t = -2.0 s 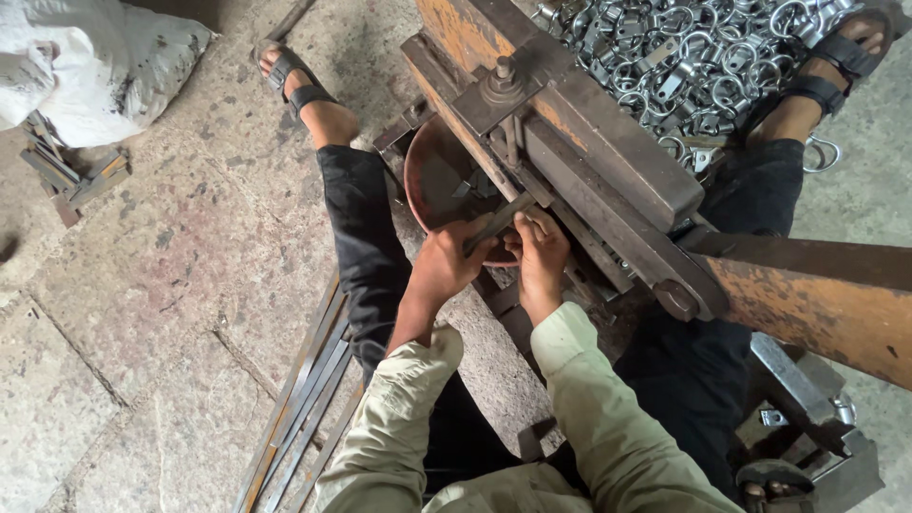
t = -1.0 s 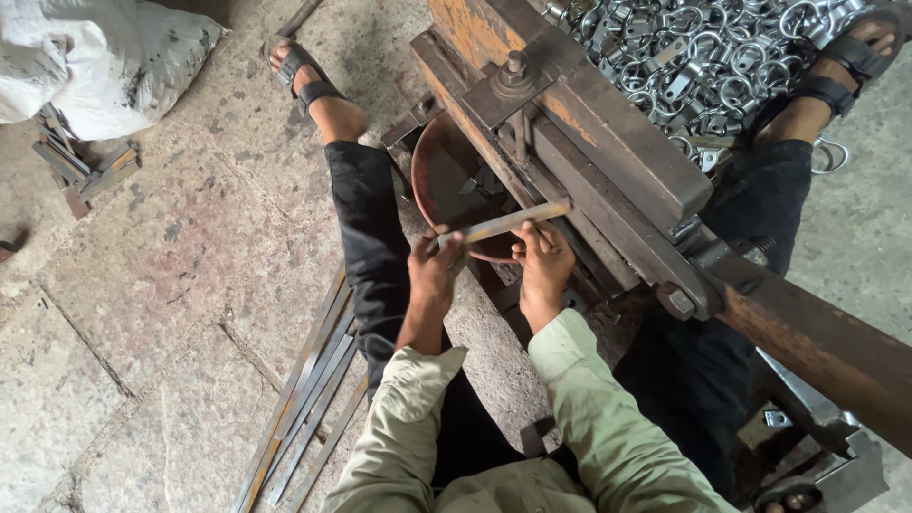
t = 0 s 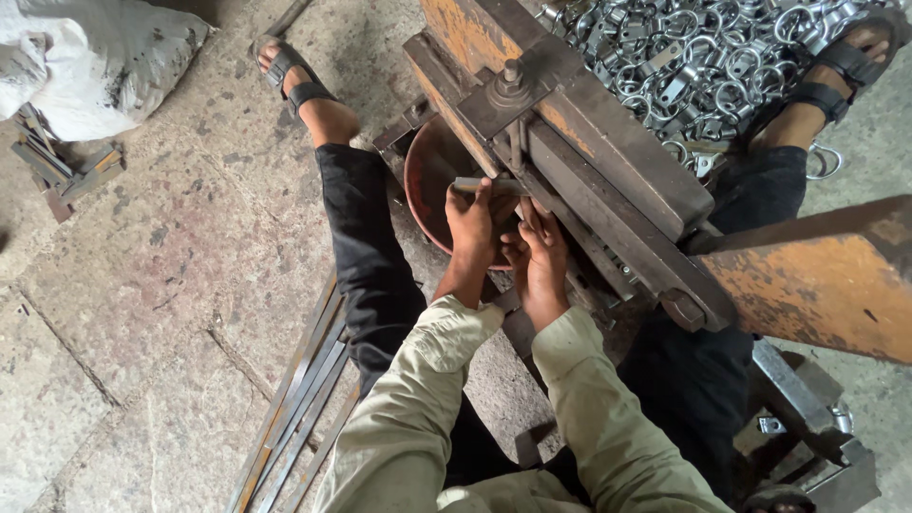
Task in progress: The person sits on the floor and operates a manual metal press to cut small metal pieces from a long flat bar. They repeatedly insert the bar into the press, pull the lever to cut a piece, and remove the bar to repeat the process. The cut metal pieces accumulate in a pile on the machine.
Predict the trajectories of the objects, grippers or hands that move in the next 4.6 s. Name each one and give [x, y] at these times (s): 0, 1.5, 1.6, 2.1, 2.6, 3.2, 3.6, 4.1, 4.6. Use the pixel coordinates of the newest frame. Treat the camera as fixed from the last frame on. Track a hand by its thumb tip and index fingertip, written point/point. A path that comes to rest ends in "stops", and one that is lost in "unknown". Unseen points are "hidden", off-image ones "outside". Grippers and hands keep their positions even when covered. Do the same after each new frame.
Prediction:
short flat metal bar: [499, 187] [489, 189] [491, 200] [507, 246] [516, 232] [511, 228] stops
left hand: [486, 180]/[478, 180] [480, 183]/[464, 179] [474, 198]/[457, 191] [490, 274]/[482, 240] [511, 250]/[500, 226] [515, 240]/[500, 216] [514, 238]/[501, 215] [514, 232]/[504, 211] [520, 236]/[511, 216]
right hand: [524, 224]/[534, 197] [529, 219]/[531, 198] [528, 218]/[529, 206] [536, 229]/[534, 232] [531, 233]/[537, 219] [528, 227]/[536, 215] [529, 226]/[537, 216] [530, 221]/[528, 219] [533, 222]/[529, 219]

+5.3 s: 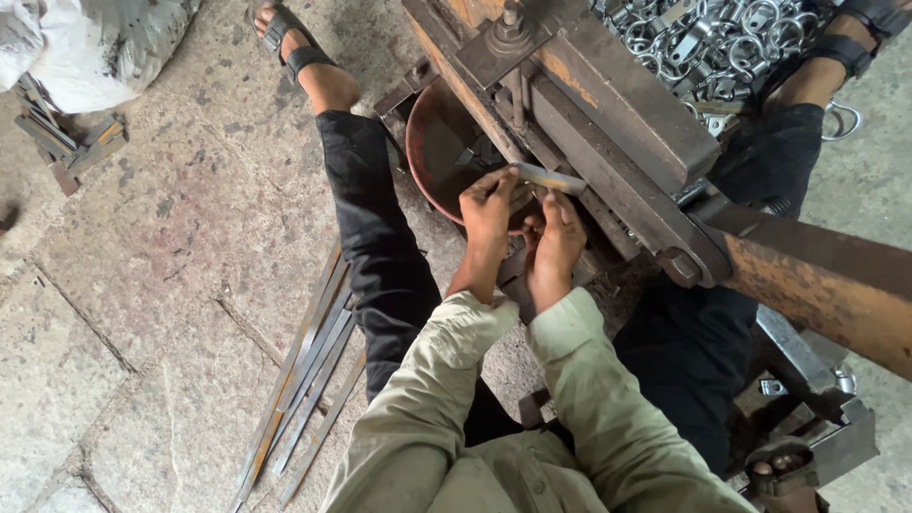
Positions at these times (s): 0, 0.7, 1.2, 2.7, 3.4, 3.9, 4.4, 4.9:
short flat metal bar: [547, 178] [523, 165] [523, 159] hidden hidden hidden hidden hidden
long flat metal bar: hidden hidden hidden [272, 364] [272, 364] [264, 366] [265, 399] [240, 493]
left hand: [511, 171]/[517, 169] [510, 157]/[517, 163] [512, 150]/[519, 157] [347, 332]/[310, 323] [376, 319]/[358, 294] [360, 313]/[338, 295] [336, 340]/[329, 327] [390, 390]/[381, 375]
right hand: [548, 200]/[546, 191] [536, 208]/[541, 191] [537, 206]/[543, 190] [492, 250]/[485, 248] [511, 267]/[507, 264] [516, 276]/[511, 273] [511, 287]/[504, 281] [393, 339]/[395, 284]

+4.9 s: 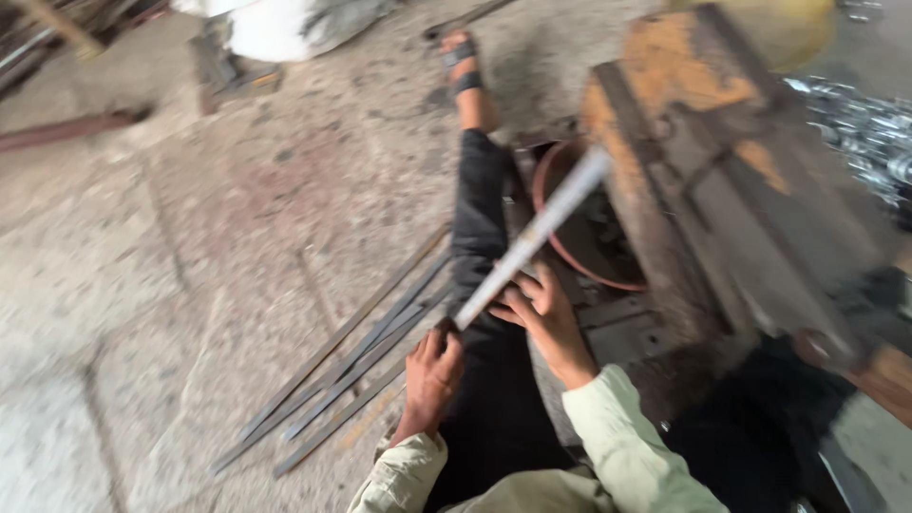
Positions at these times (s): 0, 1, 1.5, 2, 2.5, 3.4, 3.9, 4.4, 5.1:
long flat metal bar: [459, 322] [593, 233] [569, 186] [563, 151] [574, 142] [565, 219] [538, 311] [534, 313] [552, 305]
left hand: [455, 352]/[456, 334] [490, 224]/[460, 202] [482, 197]/[451, 181] [475, 177]/[449, 163] [481, 169]/[457, 155] [420, 221]/[414, 206] [353, 342]/[357, 340] [356, 342]/[360, 334] [360, 334]/[367, 334]
right hand: [514, 293]/[522, 253] [622, 262]/[615, 263] [645, 244]/[637, 255] [620, 227]/[619, 228] [625, 225]/[619, 229] [610, 248]/[602, 245] [617, 247]/[614, 244] [616, 243]/[611, 239] [618, 238]/[610, 236]

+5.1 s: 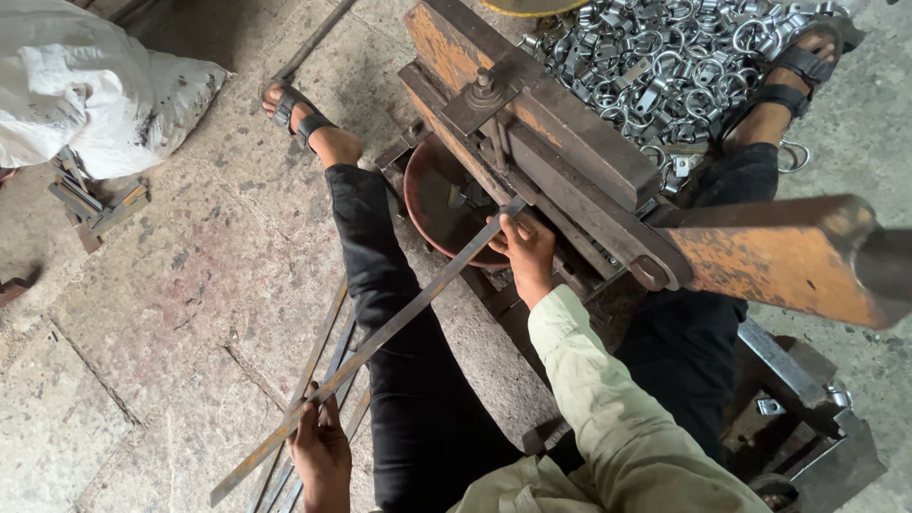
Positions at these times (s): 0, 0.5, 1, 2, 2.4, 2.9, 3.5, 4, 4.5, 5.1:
long flat metal bar: [368, 349] [373, 332] [375, 241] [365, 187] [346, 185] [407, 300] [408, 351] [393, 356] [384, 350] [394, 330]
left hand: [301, 405]/[308, 401] [312, 384]/[302, 371] [359, 245]/[337, 240] [362, 189]/[342, 180] [349, 179]/[334, 176] [383, 320]/[380, 323] [408, 370]/[406, 339] [403, 363]/[402, 332] [394, 356]/[394, 326] [398, 343]/[391, 316]
right hand: [504, 217]/[499, 217] [496, 227]/[496, 223] [513, 222]/[513, 220] [509, 198]/[509, 201] [510, 200]/[509, 198] [508, 236]/[504, 234] [518, 229]/[509, 224] [516, 228]/[509, 221] [514, 228]/[506, 220] [522, 232]/[514, 229]

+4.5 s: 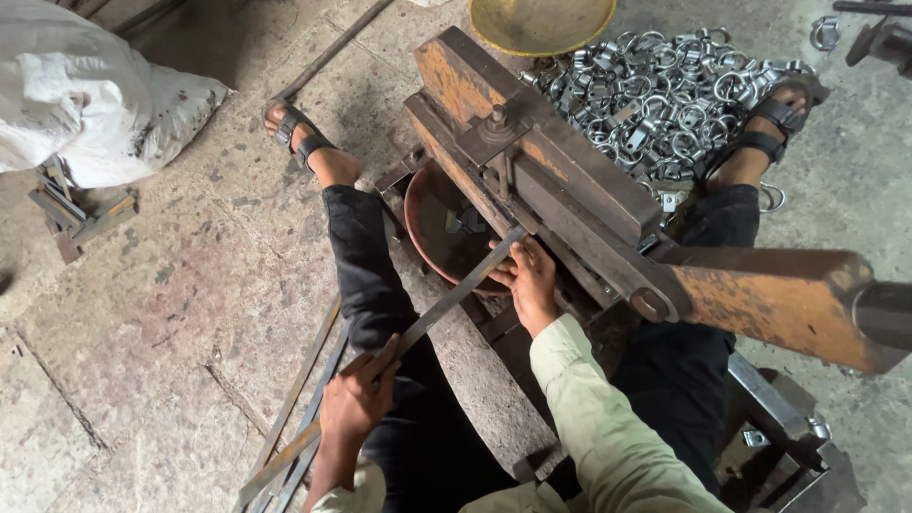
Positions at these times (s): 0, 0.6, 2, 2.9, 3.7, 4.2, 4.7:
long flat metal bar: [385, 359] [394, 340] [394, 209] [372, 205] [408, 325] [284, 380] hidden
left hand: [396, 364]/[398, 335] [399, 352]/[393, 324] [398, 207]/[412, 204] [388, 214]/[405, 202] [407, 337]/[410, 313] [315, 402]/[308, 387] [342, 388]/[311, 364]
right hand: [516, 244]/[507, 236] [523, 248]/[515, 244] [522, 232]/[521, 232] [522, 231]/[519, 227] [514, 278]/[512, 280] [507, 331]/[506, 308] [504, 356]/[509, 327]

